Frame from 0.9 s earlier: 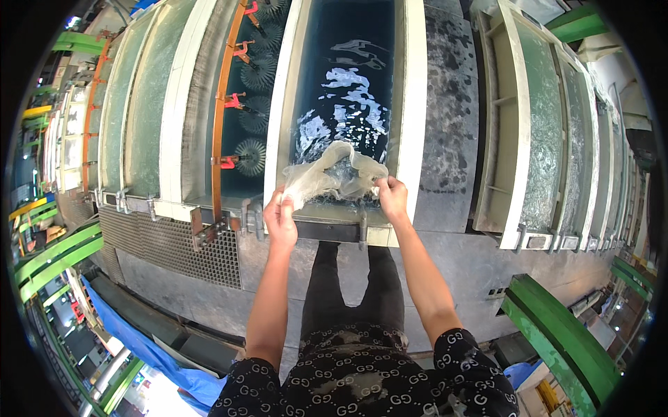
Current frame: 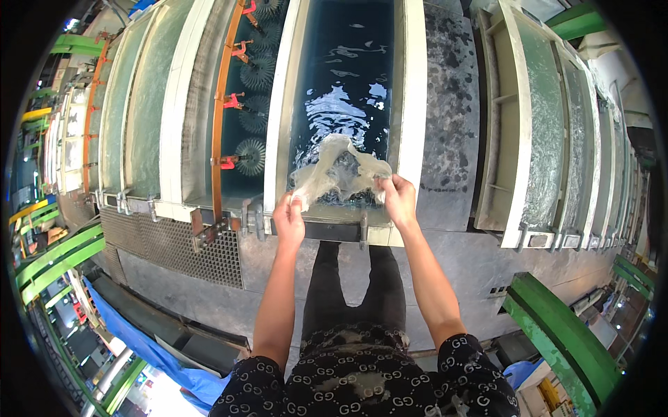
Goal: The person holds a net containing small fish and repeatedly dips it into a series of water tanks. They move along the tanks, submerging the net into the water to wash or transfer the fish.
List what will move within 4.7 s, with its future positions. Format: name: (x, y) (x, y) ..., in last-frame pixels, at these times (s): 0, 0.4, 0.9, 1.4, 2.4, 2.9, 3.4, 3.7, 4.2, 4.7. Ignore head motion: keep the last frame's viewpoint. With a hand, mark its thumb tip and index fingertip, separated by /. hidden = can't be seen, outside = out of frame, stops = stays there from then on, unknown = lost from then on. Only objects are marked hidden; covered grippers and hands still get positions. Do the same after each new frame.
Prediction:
off-white mesh net bag: (339, 169) (346, 167) (342, 165) (339, 171) (341, 168) (341, 171) (342, 178) (340, 177) (341, 189) (338, 199)
left hand: (296, 197)/(300, 194) (303, 188)/(306, 184) (304, 191)/(305, 190) (290, 193)/(294, 184) (303, 198)/(305, 195) (292, 189)/(299, 188) (309, 199)/(309, 204) (293, 197)/(300, 197) (272, 199)/(281, 199) (255, 206)/(266, 207)
right hand: (384, 180)/(378, 186) (384, 187)/(380, 190) (378, 187)/(371, 187) (384, 181)/(384, 187) (381, 189)/(378, 192) (382, 188)/(378, 192) (377, 201)/(375, 206) (387, 196)/(382, 200) (404, 195)/(402, 200) (415, 207)/(409, 210)

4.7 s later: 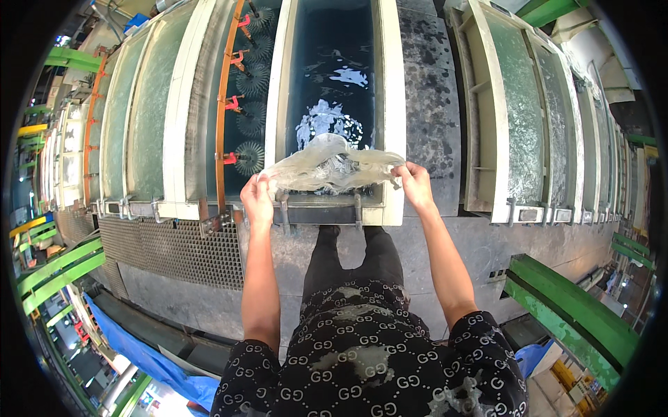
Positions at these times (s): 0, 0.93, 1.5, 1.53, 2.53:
left hand: (262, 174)/(271, 177) (267, 174)/(275, 176) (283, 183)/(285, 187) (285, 183)/(287, 188) (306, 183)/(306, 185)
right hand: (399, 168)/(395, 173) (400, 167)/(396, 169) (382, 168)/(380, 170) (378, 167)/(376, 170) (369, 165)/(364, 175)

